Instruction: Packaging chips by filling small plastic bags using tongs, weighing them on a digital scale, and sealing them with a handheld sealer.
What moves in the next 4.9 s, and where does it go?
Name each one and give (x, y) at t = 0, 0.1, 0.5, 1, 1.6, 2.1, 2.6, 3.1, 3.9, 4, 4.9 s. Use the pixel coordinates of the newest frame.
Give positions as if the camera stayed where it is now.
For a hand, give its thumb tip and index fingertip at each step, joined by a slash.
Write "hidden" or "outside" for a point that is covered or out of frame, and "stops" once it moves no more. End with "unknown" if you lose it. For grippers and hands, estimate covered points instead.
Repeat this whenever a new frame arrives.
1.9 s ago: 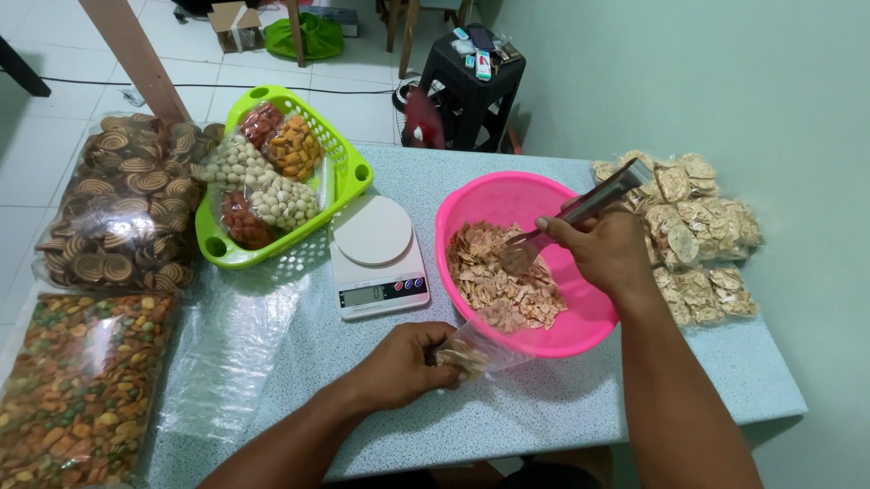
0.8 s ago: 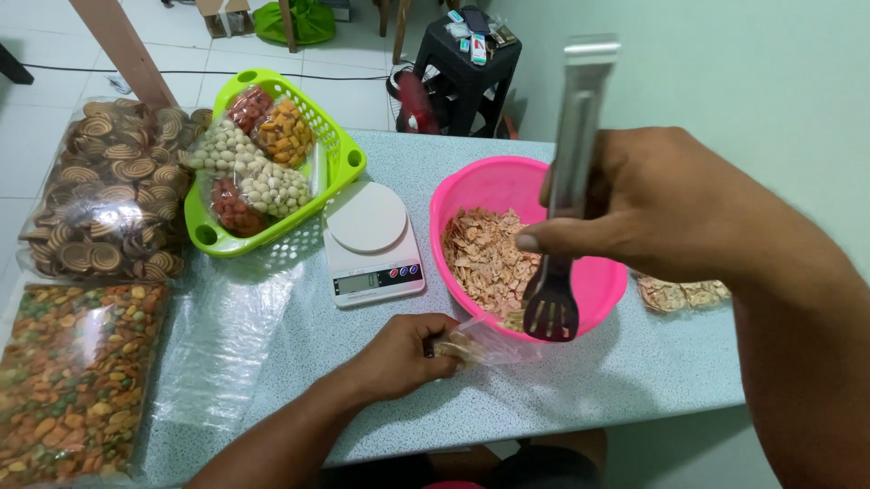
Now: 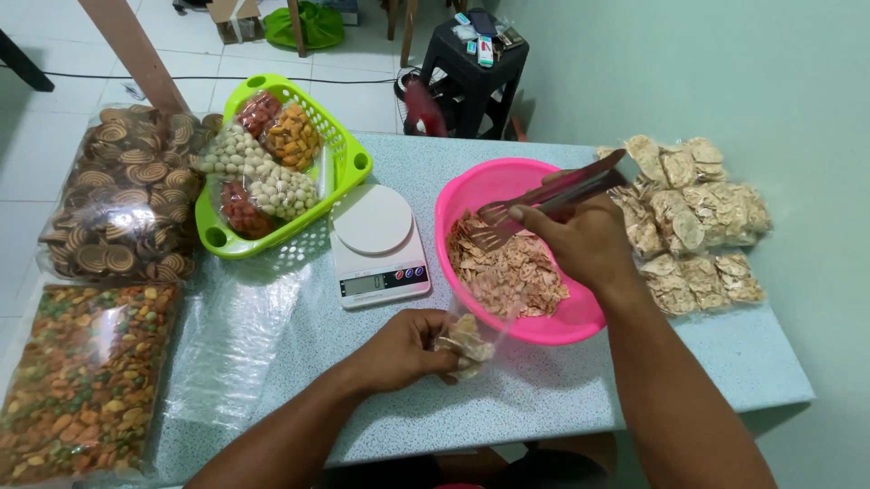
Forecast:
metal tongs: (555, 198) (539, 194) (584, 188) (705, 217) (745, 294) (555, 340) (556, 365) (636, 363) (606, 327) (586, 320) (843, 318)
small clear plastic bag of chips: (469, 341) (471, 340) (469, 343) (471, 344) (474, 339) (486, 348) (519, 378) (541, 380) (528, 368) (528, 369) (521, 365)
left hand: (464, 370)/(474, 348) (464, 369)/(474, 348) (467, 370)/(475, 349) (467, 373)/(475, 354) (466, 372)/(474, 352) (475, 387)/(483, 358) (494, 408)/(509, 343) (547, 419)/(562, 381) (527, 402)/(535, 369) (526, 403)/(535, 369) (528, 398)/(528, 380)
right hand: (509, 217)/(536, 191) (494, 218)/(522, 189) (536, 198)/(557, 190) (681, 207)/(691, 195) (751, 251)/(738, 252) (549, 375)/(539, 334) (567, 399)/(539, 359) (598, 394)/(603, 379) (594, 363)/(582, 317) (589, 355)/(585, 324) (755, 328)/(740, 300)

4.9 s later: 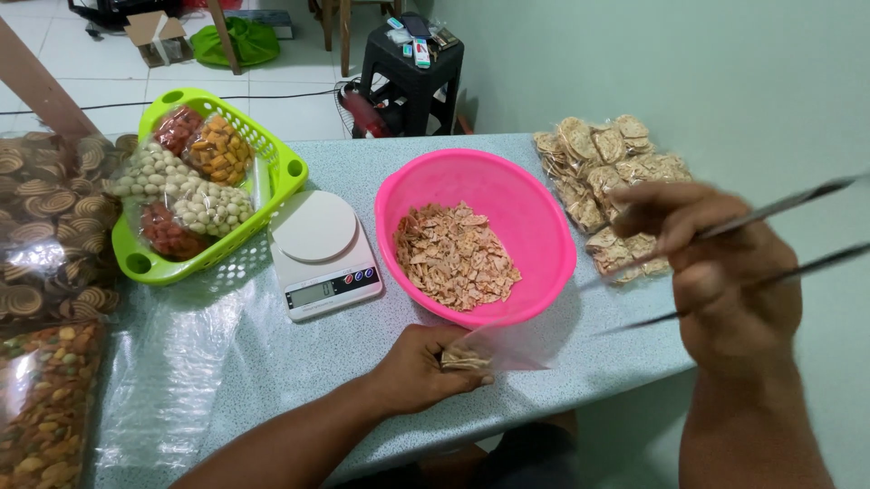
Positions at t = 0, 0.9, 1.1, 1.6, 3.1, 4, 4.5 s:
metal tongs: (741, 254) (550, 206) (511, 174) (536, 170) (707, 233) (700, 228) (556, 235)
right hand: (669, 276)/(655, 253) (511, 245)/(513, 233) (466, 205)/(478, 192) (491, 196)/(504, 183) (646, 264)/(662, 226) (624, 268)/(641, 220) (516, 262)/(518, 249)

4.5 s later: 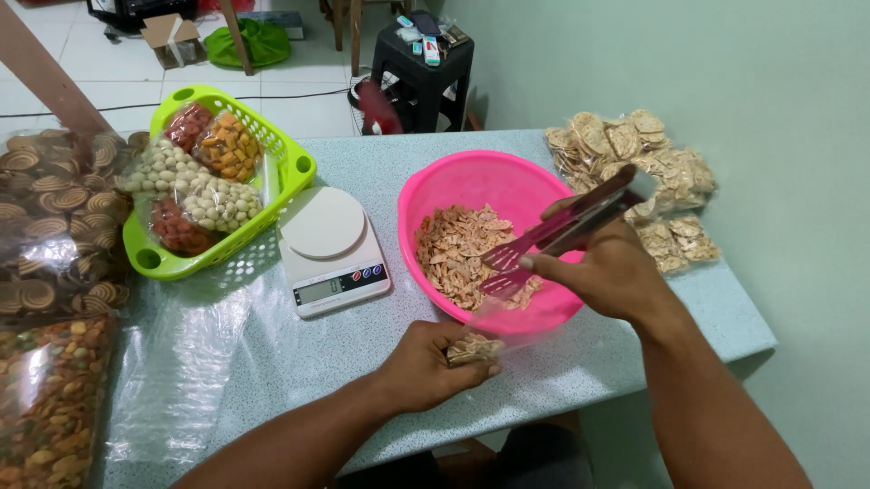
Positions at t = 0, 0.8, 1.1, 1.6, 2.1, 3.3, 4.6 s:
metal tongs: (568, 231) (520, 195) (522, 203) (698, 189) (687, 213) (697, 224) (704, 204)
right hand: (526, 259)/(529, 246) (481, 218)/(500, 222) (487, 228)/(507, 226) (673, 183)/(694, 167) (624, 219)/(654, 202) (641, 222)/(677, 199) (672, 200)/(687, 183)

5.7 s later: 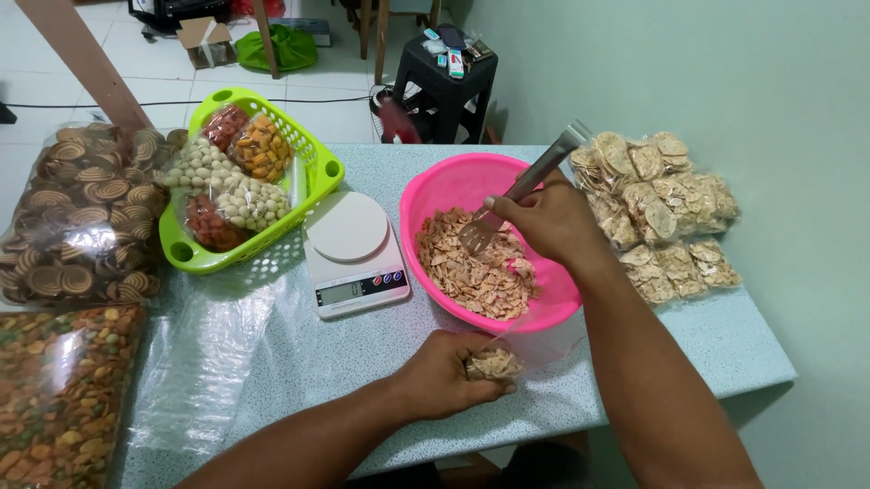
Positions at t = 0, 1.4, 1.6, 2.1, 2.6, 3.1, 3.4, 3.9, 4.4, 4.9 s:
metal tongs: (525, 186) (678, 155) (598, 160) (651, 160) (605, 259) (582, 273) stops
small clear plastic bag of chips: (500, 359) (491, 350) (492, 351) (495, 344) (498, 347) (499, 360) (522, 369) (543, 390) (534, 406) (379, 334)
left hand: (511, 391)/(515, 363) (506, 380)/(505, 359) (507, 381)/(507, 362) (507, 379)/(503, 363) (503, 373)/(514, 358) (508, 393)/(511, 378) (526, 394)/(529, 393) (555, 428)/(548, 366) (558, 413)/(552, 389) (364, 301)/(361, 311)
right hand: (488, 201)/(510, 199) (614, 230)/(622, 203) (562, 242)/(573, 214) (591, 235)/(595, 183) (560, 258)/(582, 241) (640, 319)/(686, 302) (550, 385)/(554, 352) (572, 387)/(571, 379) (559, 396)/(558, 387) (552, 374)/(548, 363)

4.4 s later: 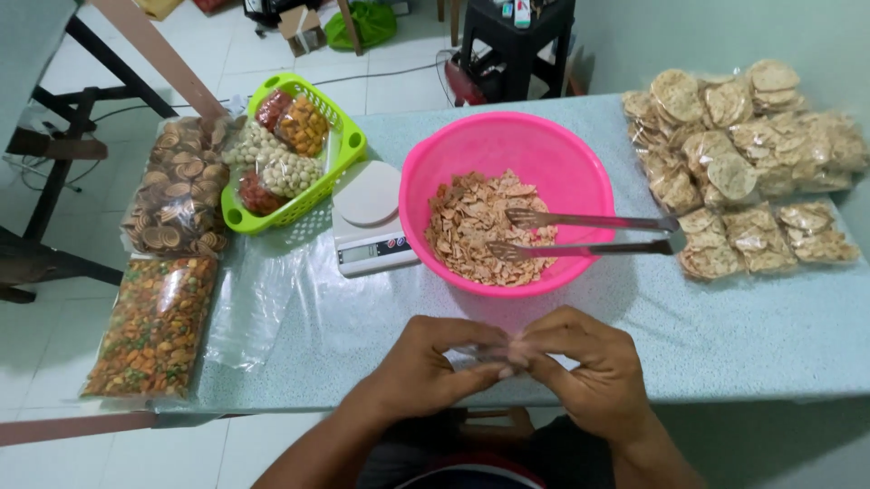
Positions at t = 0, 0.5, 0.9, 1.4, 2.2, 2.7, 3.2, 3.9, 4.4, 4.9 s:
small clear plastic bag of chips: (489, 356) (355, 279) (353, 190) (348, 190) (345, 187) (380, 367) (471, 372) (485, 359) (488, 361) (489, 351)
left hand: (506, 364)/(509, 342) (338, 248)/(342, 258) (320, 181)/(321, 186) (288, 219)/(276, 222) (307, 214)/(304, 237) (372, 339)/(361, 348) (439, 393)/(478, 309) (493, 398)/(498, 361) (498, 392)/(502, 361) (497, 385)/(504, 350)
right hand: (515, 349)/(513, 341) (555, 334)/(554, 323) (538, 334)/(537, 326) (533, 330)/(534, 325) (530, 331)/(531, 323) (465, 383)/(471, 327) (474, 353)/(485, 355) (519, 349)/(537, 307) (536, 345)/(556, 315) (561, 327)/(563, 302)

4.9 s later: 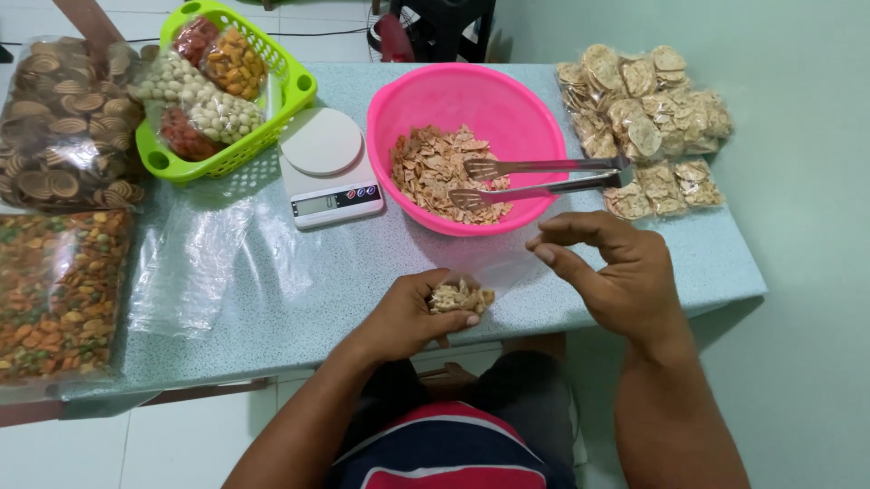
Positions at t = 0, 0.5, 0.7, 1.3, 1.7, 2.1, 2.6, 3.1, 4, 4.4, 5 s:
metal tongs: (544, 179) (544, 179) (544, 179) (544, 179) (544, 179) (544, 179) (544, 179) (544, 179) (541, 153) (647, 138) (631, 167)
right hand: (545, 253)/(548, 229) (562, 259)/(564, 240) (563, 255)/(566, 240) (497, 273)/(496, 261) (502, 270)/(510, 257) (501, 271)/(495, 258) (487, 293)/(486, 261) (659, 189)/(696, 163) (505, 170)/(514, 165) (609, 142)/(622, 123) (582, 199)/(590, 152)

